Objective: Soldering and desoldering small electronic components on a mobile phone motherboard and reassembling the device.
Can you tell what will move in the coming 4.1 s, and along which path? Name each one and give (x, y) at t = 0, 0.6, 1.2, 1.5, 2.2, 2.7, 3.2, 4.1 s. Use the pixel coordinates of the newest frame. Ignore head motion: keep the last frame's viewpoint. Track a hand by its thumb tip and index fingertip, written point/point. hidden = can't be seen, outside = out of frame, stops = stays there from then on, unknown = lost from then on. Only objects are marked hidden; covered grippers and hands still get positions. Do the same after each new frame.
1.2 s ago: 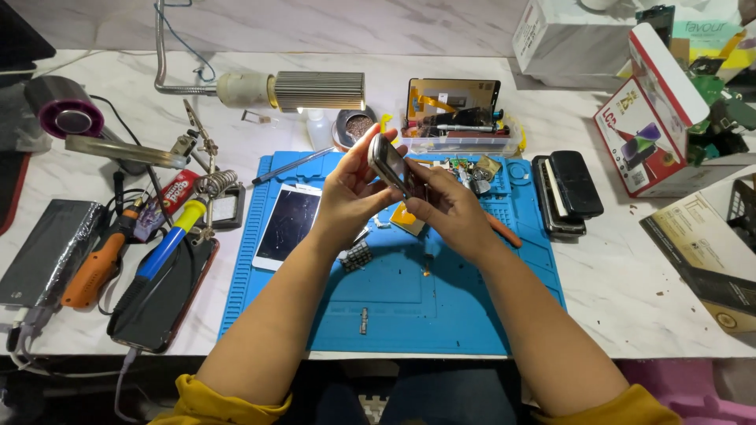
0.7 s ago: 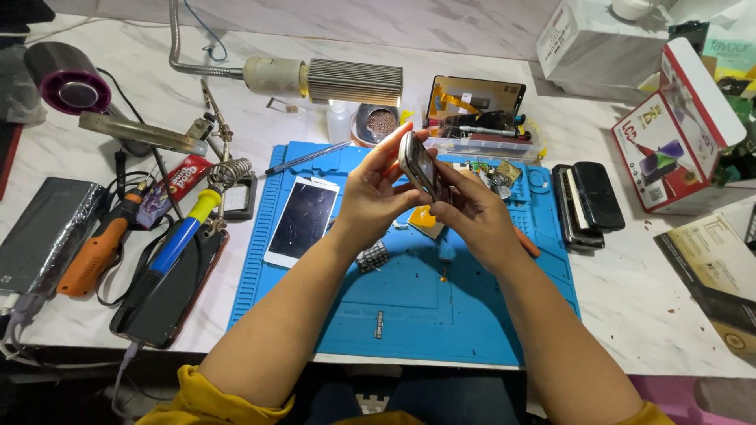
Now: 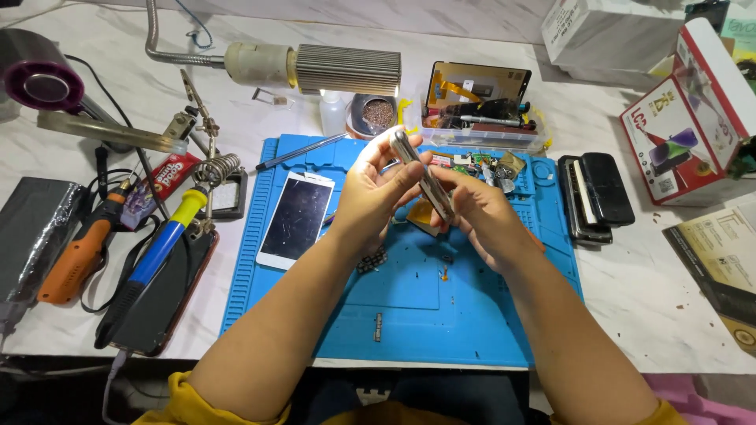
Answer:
silver phone chassis with metal plate: (425, 176) (424, 176) (430, 177) (430, 179) (443, 160) (444, 155) (389, 168) (365, 165)
pink-white phone housing frame: (421, 178) (419, 179) (421, 182) (422, 183) (412, 184) (397, 189) (397, 208) (374, 188)
left hand: (424, 165)/(409, 132) (422, 163)/(409, 134) (414, 163)/(400, 136) (421, 166)/(405, 134) (393, 167)/(400, 124) (380, 177)/(380, 136) (403, 171)/(407, 135) (377, 169)/(386, 132)
right hand: (457, 188)/(433, 169) (446, 200)/(427, 175) (448, 191)/(416, 176) (448, 208)/(424, 180) (485, 171)/(440, 177) (481, 165)/(457, 176) (454, 178)/(446, 171) (459, 235)/(471, 234)

